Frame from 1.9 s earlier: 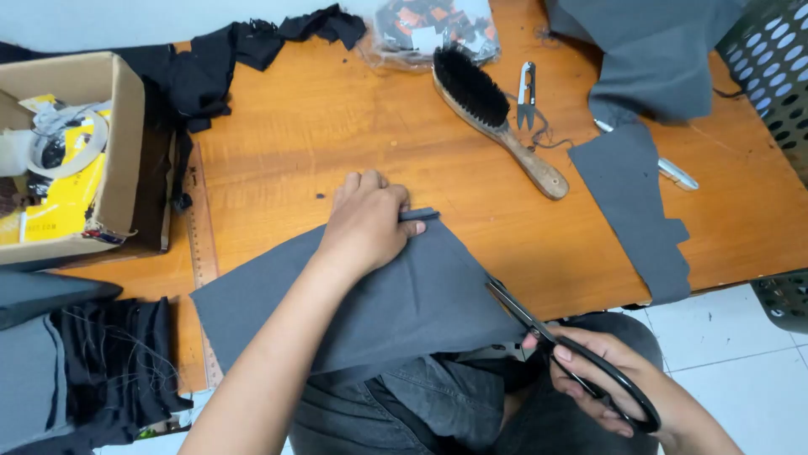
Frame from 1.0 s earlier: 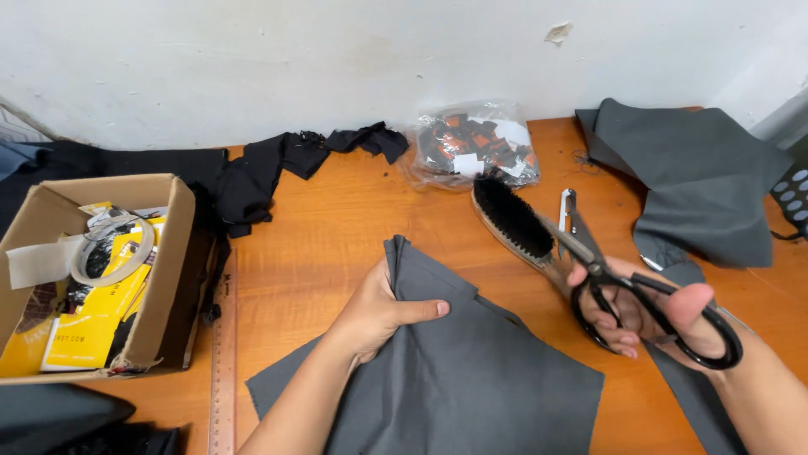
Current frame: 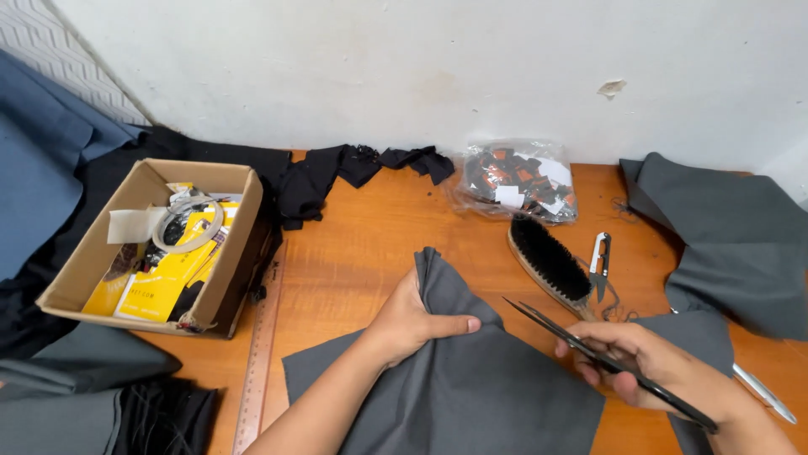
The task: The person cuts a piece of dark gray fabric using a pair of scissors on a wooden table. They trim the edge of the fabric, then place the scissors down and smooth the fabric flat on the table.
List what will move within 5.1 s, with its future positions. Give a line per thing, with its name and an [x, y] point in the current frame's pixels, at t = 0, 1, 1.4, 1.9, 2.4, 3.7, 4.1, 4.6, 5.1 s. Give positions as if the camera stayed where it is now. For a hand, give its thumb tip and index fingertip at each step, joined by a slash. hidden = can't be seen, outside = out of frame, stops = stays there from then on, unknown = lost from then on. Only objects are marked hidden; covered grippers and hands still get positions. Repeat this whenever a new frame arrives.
large black-handled scissors: [600, 358] [583, 378] [577, 380] [576, 376] [581, 379] [565, 390] stops
dark gray fabric panel: [454, 379] [446, 388] [443, 388] [441, 390] [445, 391] [449, 397] stops
left hand: [477, 322]/[451, 293] [477, 326]/[459, 294] [477, 325]/[472, 291] [475, 320]/[464, 291] [480, 333]/[461, 298] [492, 343]/[477, 307] [493, 339]/[470, 310] [492, 338]/[468, 303] [490, 335]/[474, 294]
right hand: [622, 369]/[551, 362] [614, 392]/[547, 383] [594, 405]/[540, 379] [574, 391]/[544, 379] [623, 393]/[544, 380] [598, 420]/[531, 389] [589, 406]/[531, 388] [581, 405]/[532, 387] [577, 404]/[534, 388]

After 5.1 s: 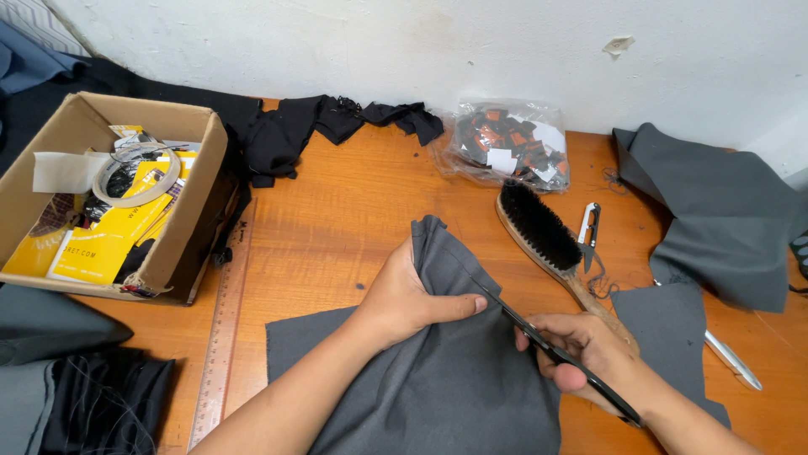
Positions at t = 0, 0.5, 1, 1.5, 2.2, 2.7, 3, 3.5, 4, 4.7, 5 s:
left hand: [483, 301]/[466, 257] [482, 302]/[464, 256] [487, 308]/[465, 271] [485, 302]/[466, 261] [479, 296]/[459, 262] [479, 297]/[466, 256] [477, 298]/[462, 262] [480, 300]/[458, 272] [482, 305]/[464, 270] stops
right hand: [572, 372]/[521, 356] [566, 365]/[524, 357] [593, 385]/[523, 360] [571, 366]/[524, 356] [582, 373]/[527, 358] [569, 362]/[526, 358] [586, 370]/[526, 358] [575, 364]/[528, 360] [585, 374]/[529, 360] [585, 374]/[525, 361] [576, 369]/[527, 360]

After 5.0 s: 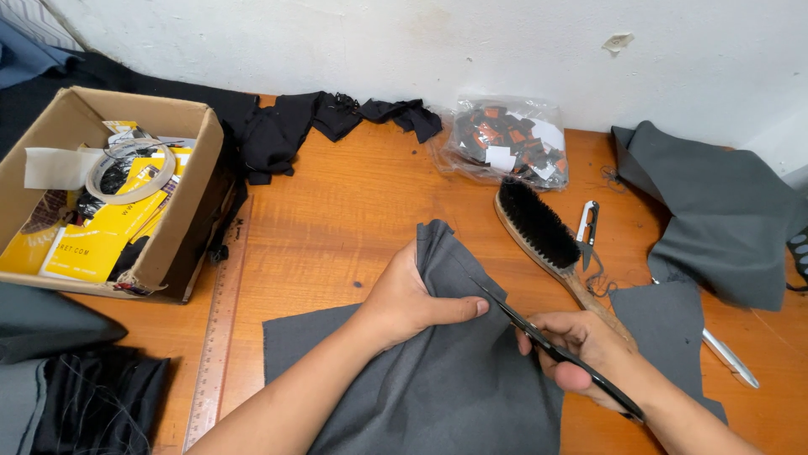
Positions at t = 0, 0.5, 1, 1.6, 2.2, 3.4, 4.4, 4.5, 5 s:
left hand: [484, 306]/[463, 275] [485, 306]/[467, 279] [481, 293]/[459, 268] [482, 300]/[463, 274] [483, 302]/[460, 271] [486, 309]/[468, 275] [475, 286]/[465, 282] stops
right hand: [575, 368]/[525, 359] [593, 385]/[525, 358] [568, 358]/[527, 352] [579, 367]/[526, 359] [570, 368]/[525, 359] [571, 385]/[524, 359] [556, 361]/[525, 355] [557, 361]/[528, 356] [553, 347]/[532, 359]

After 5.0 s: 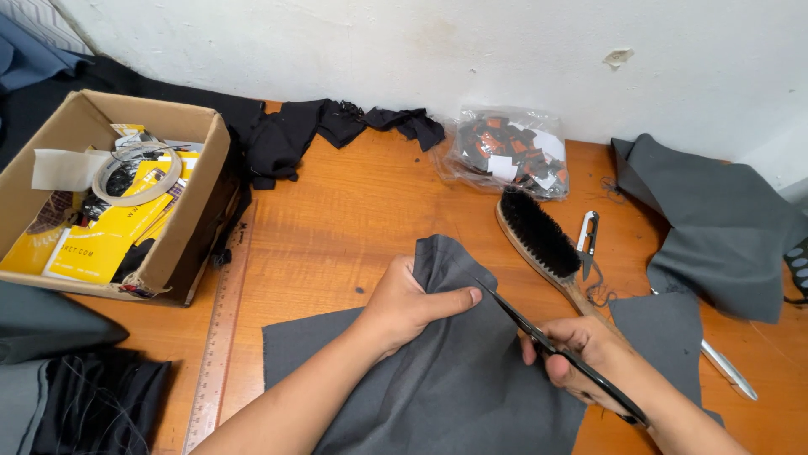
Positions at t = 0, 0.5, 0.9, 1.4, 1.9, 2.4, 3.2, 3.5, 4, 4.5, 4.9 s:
large black-handled scissors: [554, 350] [566, 351] [588, 289] [606, 252] outside [558, 320] [542, 326] [537, 325] stops
dark gray fabric panel: [442, 367] [446, 367] [444, 359] [435, 347] [436, 345] [432, 341] [421, 345] stops
left hand: [480, 294]/[469, 291] [477, 291]/[458, 291] [457, 272]/[451, 269] [456, 261]/[444, 269] [451, 261]/[445, 261] [443, 261]/[420, 266] [449, 270]/[445, 267] stops
right hand: [555, 357]/[533, 369] [567, 376]/[508, 343] [582, 351]/[554, 290] [655, 266]/[572, 245] outside/[777, 189] [591, 339]/[531, 299] [573, 346]/[514, 314] [573, 345]/[507, 315] [567, 345]/[505, 315] [569, 347]/[502, 318] [551, 347]/[505, 320]

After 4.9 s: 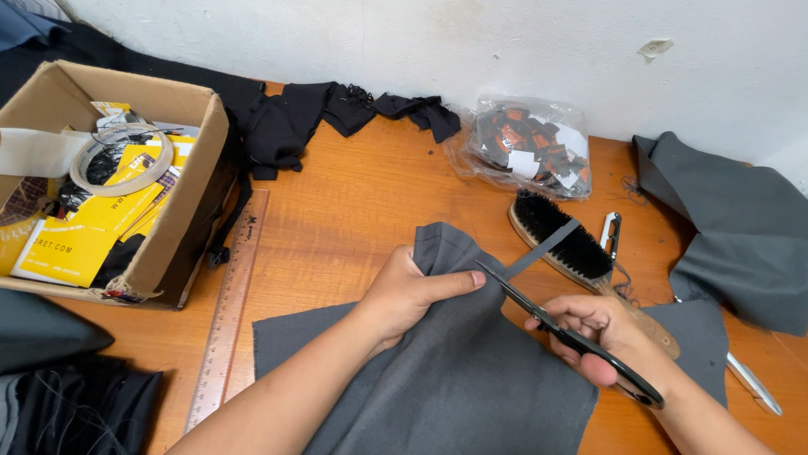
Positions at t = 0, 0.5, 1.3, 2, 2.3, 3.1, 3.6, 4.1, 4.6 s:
left hand: [483, 278]/[468, 278] [484, 277]/[467, 279] [467, 264]/[452, 278] [480, 275]/[470, 272] [479, 275]/[469, 271] [479, 280]/[468, 273] stops
right hand: [588, 364]/[527, 327] [582, 359]/[529, 331] [566, 350]/[530, 327] [588, 352]/[530, 327] [591, 353]/[529, 327] [596, 356]/[529, 328] [598, 358]/[529, 327] [576, 348]/[533, 331] [567, 344]/[533, 327]

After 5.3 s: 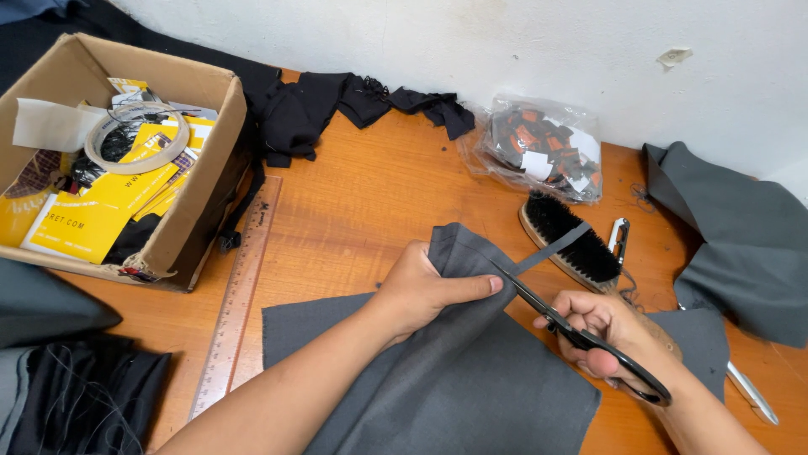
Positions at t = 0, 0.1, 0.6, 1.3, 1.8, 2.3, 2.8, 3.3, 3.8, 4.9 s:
left hand: [500, 283]/[489, 279] [500, 283]/[490, 277] [501, 286]/[492, 283] [503, 287]/[498, 282] [504, 289]/[494, 285] [506, 295]/[499, 284] [508, 296]/[500, 287] [511, 302]/[498, 297] [496, 280]/[464, 289] [498, 286]/[494, 285]
right hand: [608, 362]/[542, 329] [594, 350]/[543, 331] [604, 362]/[542, 332] [600, 359]/[545, 334] [599, 358]/[547, 333] [580, 352]/[557, 337] [556, 336]/[553, 338] [551, 325]/[556, 339] [592, 355]/[552, 336] [607, 362]/[548, 336]

